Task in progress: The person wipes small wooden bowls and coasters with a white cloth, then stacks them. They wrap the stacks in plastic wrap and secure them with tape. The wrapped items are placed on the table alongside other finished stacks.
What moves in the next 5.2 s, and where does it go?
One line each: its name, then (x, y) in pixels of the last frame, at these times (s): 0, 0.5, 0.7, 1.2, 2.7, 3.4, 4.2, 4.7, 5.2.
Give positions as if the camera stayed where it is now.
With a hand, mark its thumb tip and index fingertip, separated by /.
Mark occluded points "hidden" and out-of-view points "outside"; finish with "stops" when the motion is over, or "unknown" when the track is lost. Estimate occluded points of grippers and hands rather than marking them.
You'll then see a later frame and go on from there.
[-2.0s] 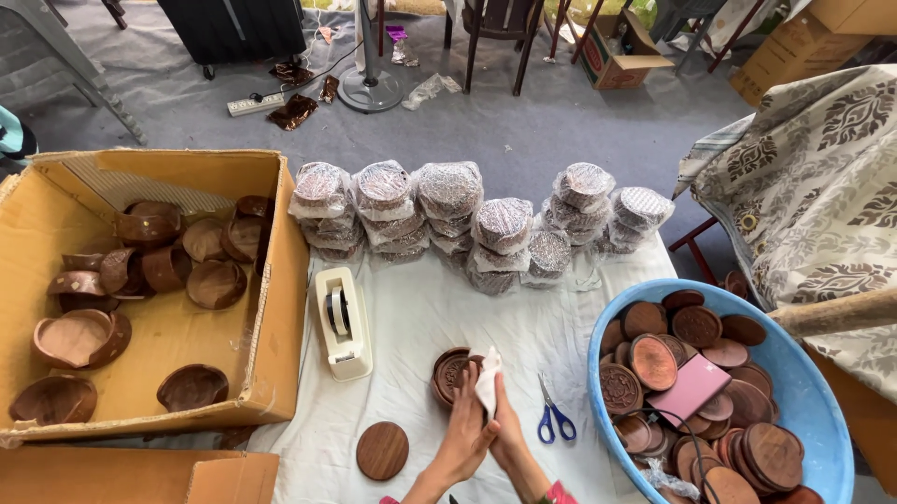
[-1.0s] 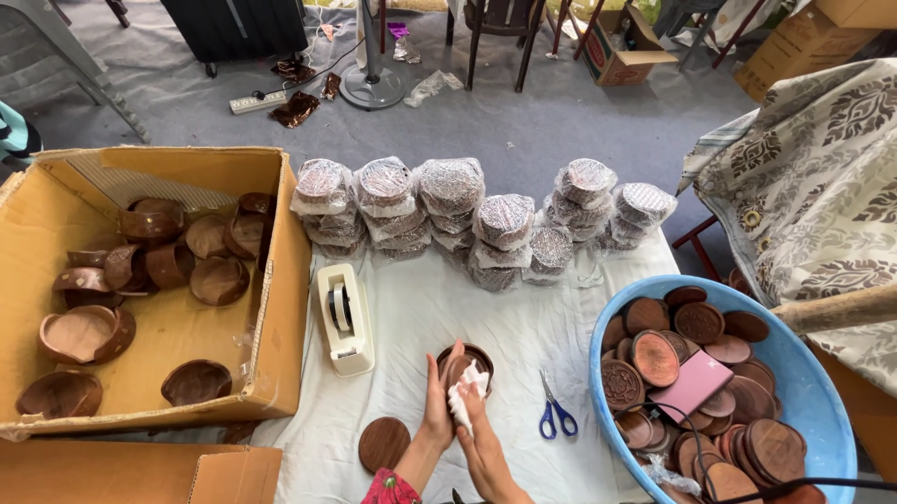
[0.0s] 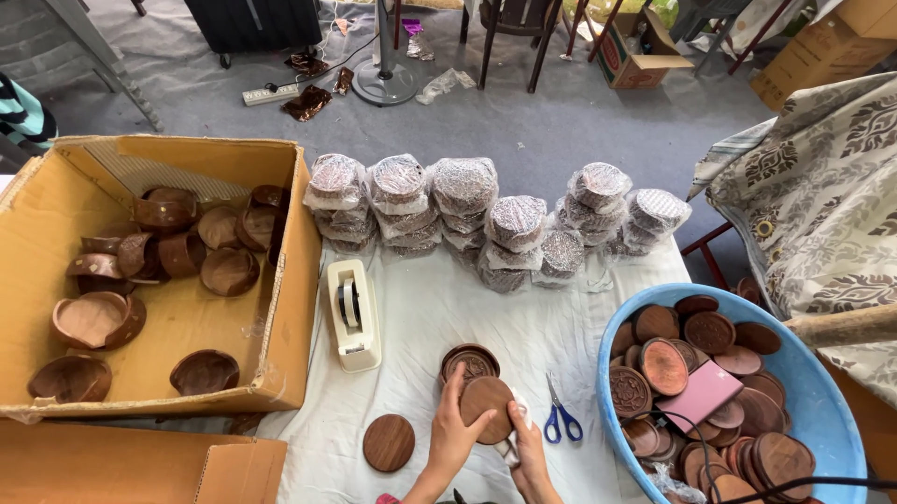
white cloth: (513, 427) (537, 415) (539, 413) (526, 418) (497, 439) (524, 404) (477, 407) (485, 448) (496, 447)
carved wooden coaster: (486, 409) (470, 374) (469, 373) (474, 370) (472, 373) (472, 373) (471, 370) (466, 369) (471, 378)
round wooden coaster: (388, 442) (388, 442) (388, 442) (388, 442) (469, 441) (633, 366) stops
left hand: (493, 410)/(460, 364) (476, 390)/(468, 363) (485, 424)/(473, 372) (492, 420)/(478, 370) (470, 426)/(472, 415) (440, 422)/(437, 406) (450, 376)/(443, 356) (485, 402)/(467, 334) (479, 410)/(476, 349)
right hand: (514, 406)/(503, 401) (532, 409)/(537, 403) (534, 408)/(538, 403) (522, 412)/(523, 406) (479, 451)/(483, 423) (514, 411)/(530, 392) (464, 413)/(481, 361) (474, 462)/(476, 424) (491, 455)/(492, 431)

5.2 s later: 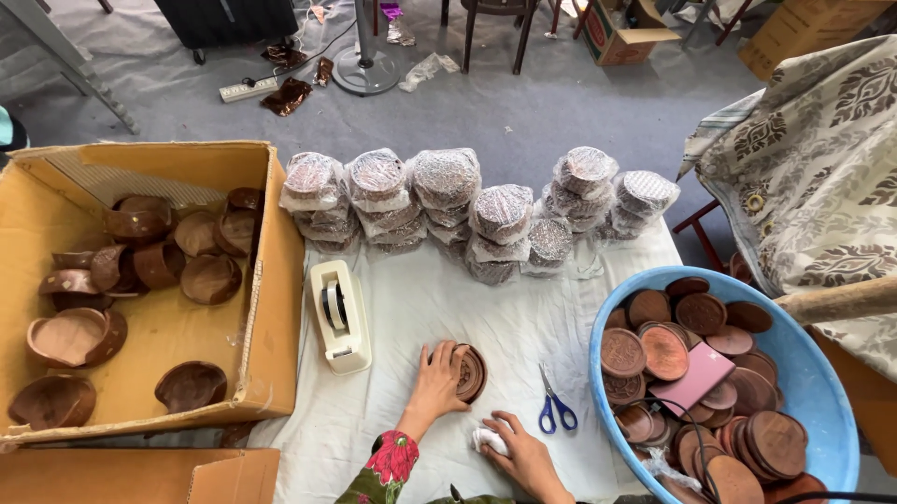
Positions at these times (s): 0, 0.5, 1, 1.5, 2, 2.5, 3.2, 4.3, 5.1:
white cloth: (489, 441) (488, 441) (489, 444) (614, 348) (630, 362) stops
carved wooden coaster: (461, 372) (466, 375) (472, 378) (470, 372) (462, 375) (462, 353) (461, 372) (472, 369) (467, 383)
left hand: (471, 404)/(465, 344) (467, 400)/(469, 345) (469, 406)/(480, 349) (448, 409)/(431, 367) (478, 422)/(436, 358) (478, 406)/(432, 358) (479, 407)/(431, 357) (451, 394)/(445, 360) (445, 382)/(437, 365)
right hand: (484, 450)/(485, 426) (483, 451)/(483, 427) (483, 451)/(484, 428) (593, 350)/(625, 333) (451, 412)/(464, 347) (449, 384)/(465, 324) (452, 406)/(462, 343) (491, 392)/(500, 353) (493, 385)/(495, 365)

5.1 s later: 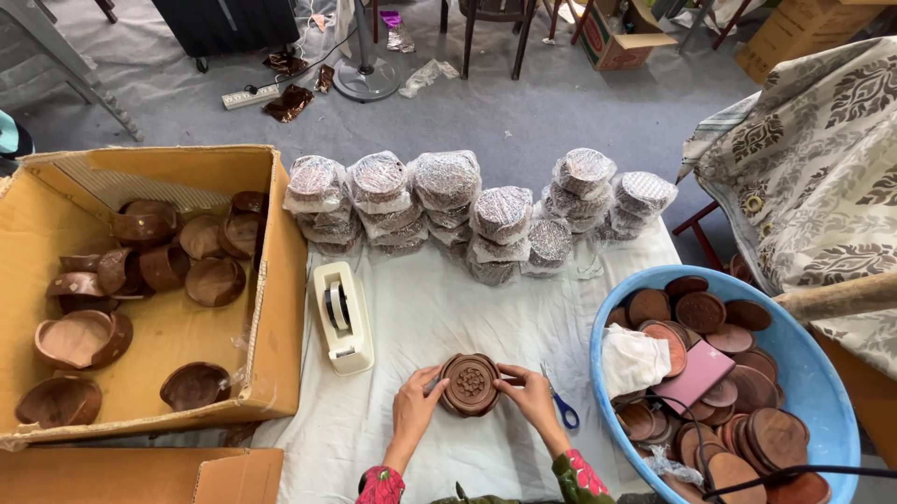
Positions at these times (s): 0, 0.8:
carved wooden coaster: (471, 382) (471, 362)
wooden holder with stacked coasters: (469, 386) (469, 367)

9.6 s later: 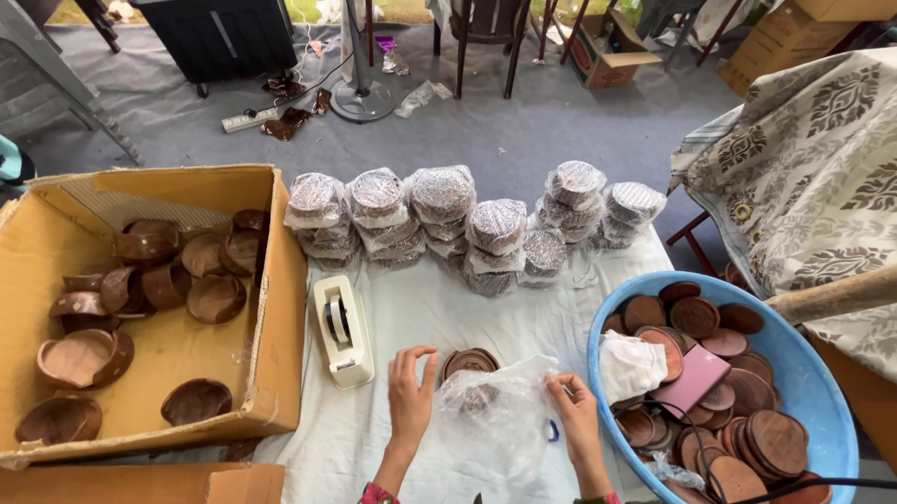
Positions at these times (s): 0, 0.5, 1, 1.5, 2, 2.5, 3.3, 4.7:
clear bubble wrap sheet: (498, 417) (470, 421) (472, 425) (472, 408) (498, 404) (490, 394) (472, 411) (501, 429)
left hand: (442, 364)/(438, 356) (483, 412)/(478, 399) (441, 394)/(442, 390) (481, 411)/(447, 377) (463, 416)/(433, 383) (422, 423)/(403, 391) (482, 461)/(467, 417) (434, 438)/(427, 433)
right hand: (550, 382)/(549, 388) (505, 400)/(506, 403) (514, 402)/(516, 401) (493, 395)/(489, 381) (532, 363)/(525, 358) (582, 360)/(575, 359) (559, 375)/(552, 369) (561, 368)/(557, 360)

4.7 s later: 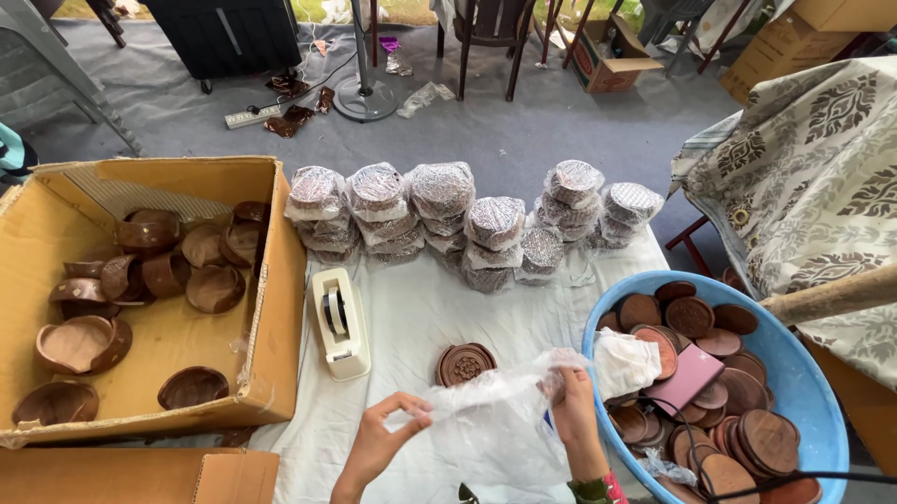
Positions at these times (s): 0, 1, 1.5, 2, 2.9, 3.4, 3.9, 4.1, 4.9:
clear bubble wrap sheet: (498, 420) (473, 428) (471, 412) (463, 422) (480, 417) (467, 423) (480, 418) (490, 425) (497, 426)
left hand: (430, 426)/(424, 421) (406, 378)/(416, 368) (389, 374)/(395, 360) (411, 382)/(419, 361) (387, 374)/(394, 351) (415, 370)/(421, 352) (425, 417)/(428, 360) (436, 444)/(430, 357) (438, 414)/(446, 377)
right hand: (558, 362)/(555, 355) (511, 387)/(509, 375) (547, 348)/(543, 350) (499, 371)/(504, 337) (498, 401)/(498, 398) (494, 413)/(480, 405) (511, 384)/(511, 387) (515, 384)/(512, 378) (524, 378)/(516, 371)

